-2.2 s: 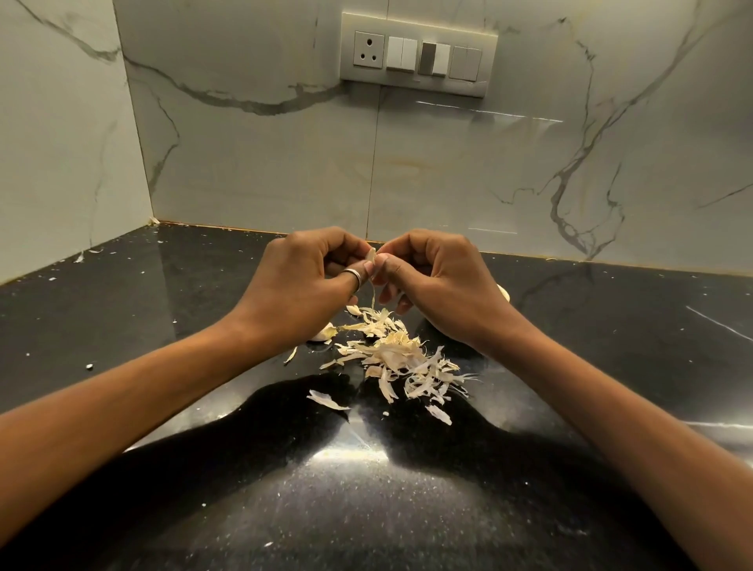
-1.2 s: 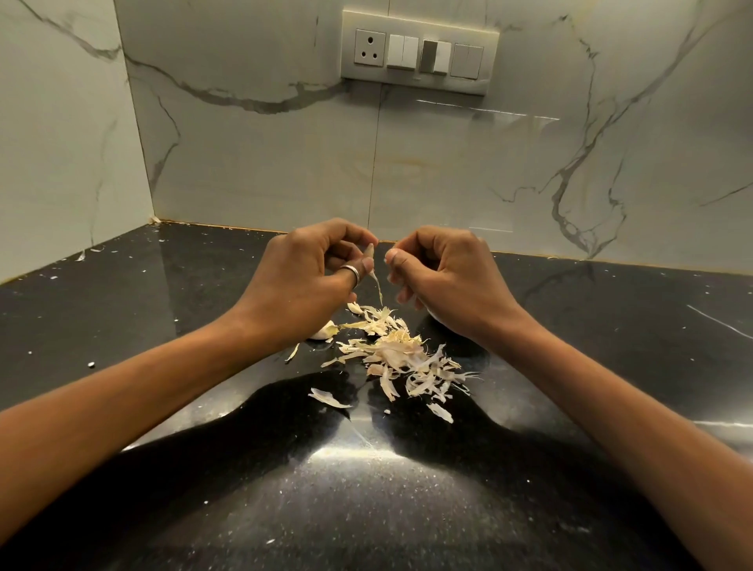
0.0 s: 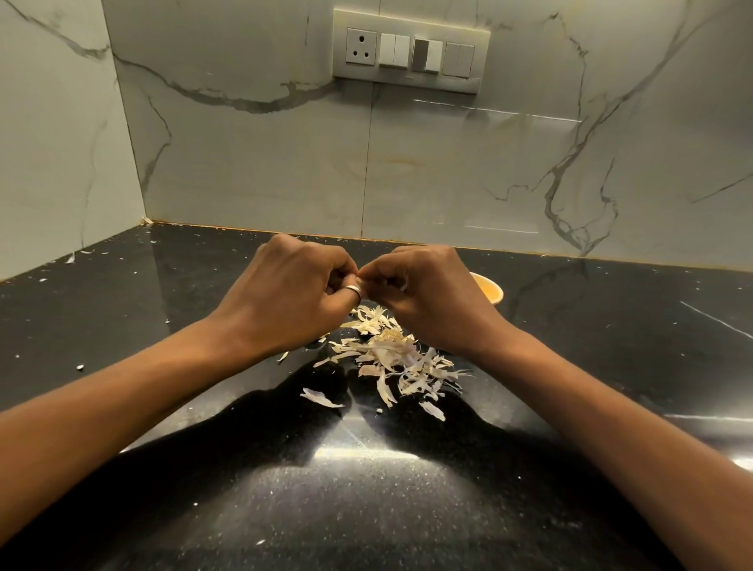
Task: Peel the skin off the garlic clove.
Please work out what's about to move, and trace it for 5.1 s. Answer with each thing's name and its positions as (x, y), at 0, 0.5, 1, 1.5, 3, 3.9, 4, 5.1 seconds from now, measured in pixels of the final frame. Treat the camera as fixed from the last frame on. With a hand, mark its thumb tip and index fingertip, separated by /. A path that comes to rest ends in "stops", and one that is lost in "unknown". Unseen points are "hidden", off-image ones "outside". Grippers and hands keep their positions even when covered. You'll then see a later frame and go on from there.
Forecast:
small garlic clove: (364, 268) (365, 273) hidden hidden (381, 252) (366, 270) stops
left hand: (356, 276)/(358, 284) (337, 271)/(343, 261) (364, 272)/(362, 270) (360, 275)/(353, 284) (343, 267)/(350, 284) (364, 267)/(368, 265) stops
right hand: (362, 286)/(354, 277) (367, 278)/(363, 273) (366, 282)/(361, 274) (364, 288)/(358, 278) (378, 270)/(378, 261) (366, 283)/(368, 282) stops

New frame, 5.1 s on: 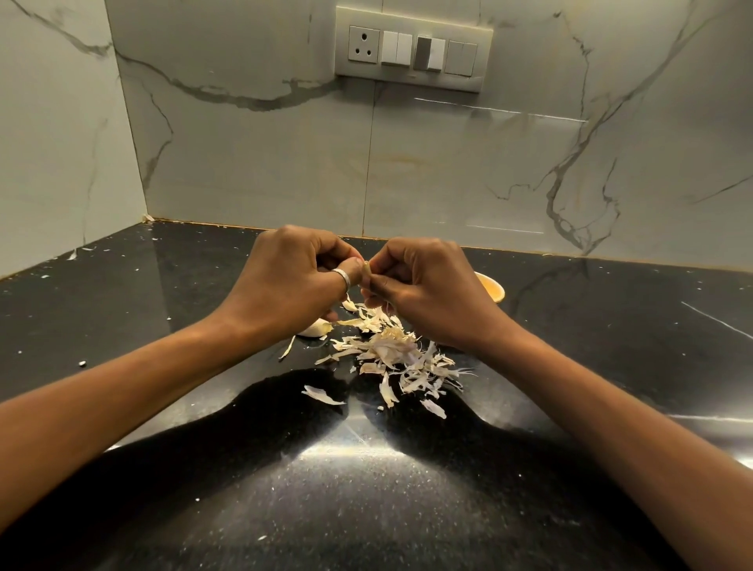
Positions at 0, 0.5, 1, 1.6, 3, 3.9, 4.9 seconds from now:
small garlic clove: (366, 270) (367, 263) (368, 256) (376, 244) (369, 273) (365, 269) (379, 278)
left hand: (360, 262)/(366, 267) (358, 267)/(362, 276) (346, 264)/(347, 274) (365, 273)/(364, 273) (373, 276)/(363, 287) (357, 273)/(358, 280) (344, 268)/(346, 276)
right hand: (367, 280)/(369, 280) (365, 286)/(368, 284) (369, 274)/(370, 266) (374, 260)/(377, 255) (383, 273)/(375, 275) (376, 262)/(360, 267) (378, 289)/(374, 280)

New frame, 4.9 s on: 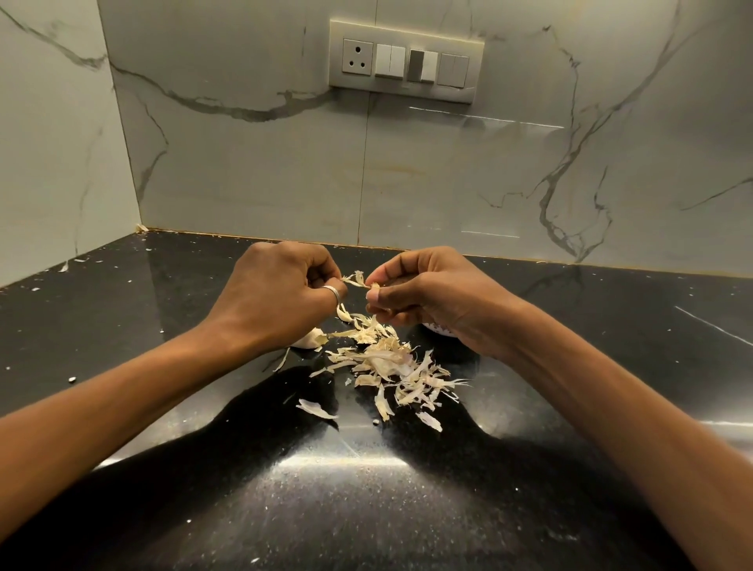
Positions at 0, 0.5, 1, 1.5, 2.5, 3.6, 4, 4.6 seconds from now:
small garlic clove: (374, 288) (379, 285) (367, 278) (365, 276) (361, 286) (369, 271) (373, 262) (364, 282)
left hand: (339, 279)/(341, 287) (344, 280)/(334, 290) (370, 284)/(369, 283) (360, 275)/(362, 278) (352, 280)/(357, 285) (347, 280)/(347, 292) (345, 268)/(348, 278) (360, 275)/(361, 279)
right hand: (373, 300)/(369, 290) (381, 294)/(378, 284) (375, 288)/(365, 283) (375, 291)/(362, 281) (360, 297)/(363, 287) (367, 290)/(370, 271) (376, 278)/(374, 263) (365, 290)/(364, 272)

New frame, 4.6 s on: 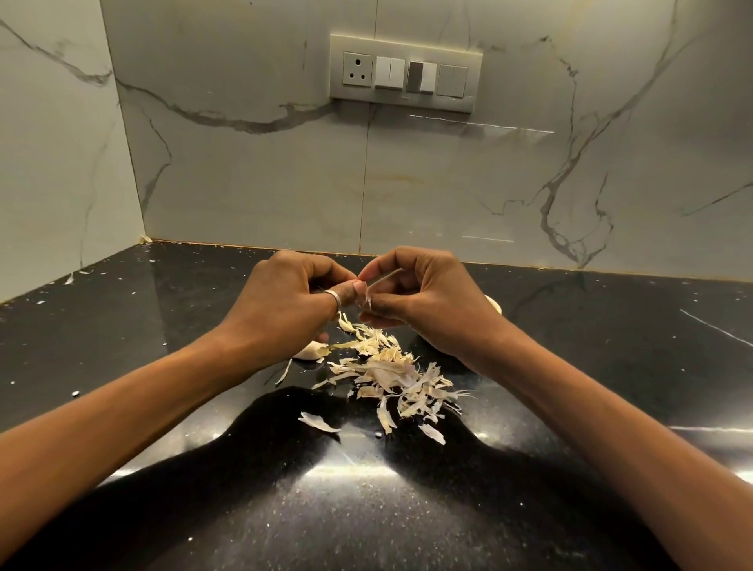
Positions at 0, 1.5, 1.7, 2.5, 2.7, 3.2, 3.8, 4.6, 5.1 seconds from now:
small garlic clove: (365, 292) (374, 286) (376, 281) (369, 285) (371, 286) (382, 284) (366, 290) (367, 282) (370, 279)
left hand: (361, 285)/(362, 289) (358, 287)/(361, 284) (360, 291)/(363, 288) (364, 291)/(363, 291) (359, 292)/(359, 294) (343, 270)/(336, 284) (370, 293)/(366, 282) (352, 284)/(355, 287) (363, 299)/(368, 281)
right hand: (366, 300)/(366, 282) (377, 291)/(371, 282) (376, 291)/(370, 278) (370, 287)/(363, 280) (374, 292)/(364, 284) (388, 288)/(373, 272) (369, 301)/(362, 290) (380, 289)/(371, 276) (381, 285)/(373, 275)

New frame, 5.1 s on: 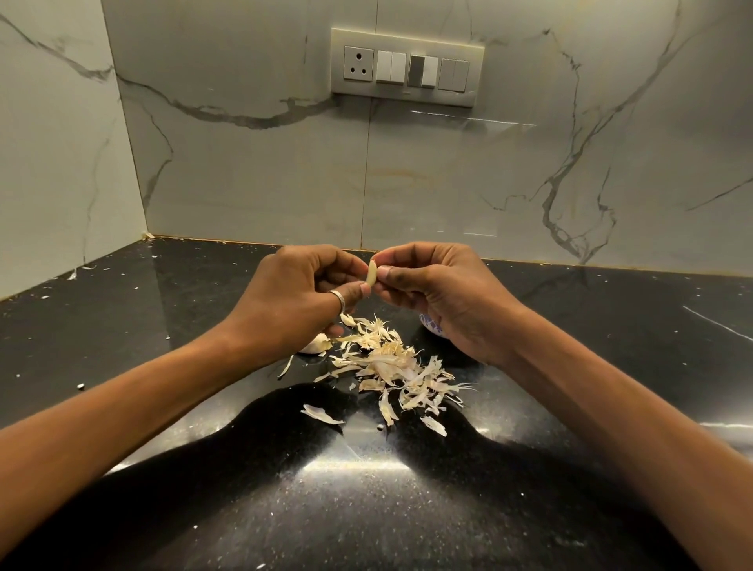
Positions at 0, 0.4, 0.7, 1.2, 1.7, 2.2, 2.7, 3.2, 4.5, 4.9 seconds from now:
small garlic clove: (372, 273) (371, 279) (369, 276) (361, 264) (366, 269) (363, 273) (365, 275) (362, 275) (355, 275) (357, 271)
left hand: (365, 293)/(369, 275) (366, 297)/(380, 262) (366, 298)/(378, 262) (361, 283)/(368, 251) (367, 290)/(373, 256) (363, 284)/(370, 262) (364, 286)/(371, 261) (361, 283)/(366, 263) (346, 275)/(357, 263) (357, 276)/(359, 265)
right hand: (382, 279)/(374, 269) (382, 281)/(374, 274) (383, 279)/(374, 271) (389, 271)/(373, 274) (376, 280)/(370, 287) (372, 282)/(365, 284) (369, 281)/(370, 290) (366, 279)/(368, 289) (390, 265)/(380, 277) (370, 283)/(362, 265)

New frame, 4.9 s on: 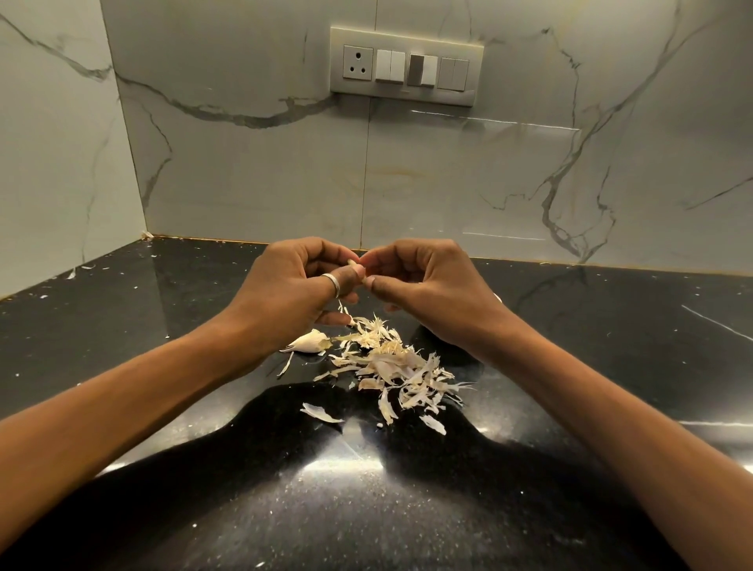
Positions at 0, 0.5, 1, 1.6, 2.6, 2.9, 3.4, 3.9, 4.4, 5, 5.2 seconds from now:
small garlic clove: (356, 270) (379, 258) hidden hidden hidden hidden hidden hidden hidden hidden hidden
small garlic clove: hidden hidden hidden hidden hidden (302, 339) (322, 306) (343, 272) (354, 286) (358, 288) hidden
left hand: (357, 275)/(359, 264) (354, 271)/(362, 272) (345, 286)/(320, 288) (308, 271)/(317, 270) (297, 258)/(304, 261) (300, 261)/(305, 265) (293, 261)/(309, 258) (340, 275)/(352, 268) (359, 286)/(351, 308) (342, 293)/(352, 307) (334, 297)/(350, 310)
right hand: (369, 281)/(361, 264) (393, 256)/(384, 254) (461, 275)/(446, 281) (375, 272)/(364, 262) (320, 315)/(304, 312) (296, 335)/(302, 329) (309, 301)/(299, 311) (349, 260)/(342, 271) (360, 277)/(359, 289) (362, 282)/(381, 308) (354, 282)/(372, 308)

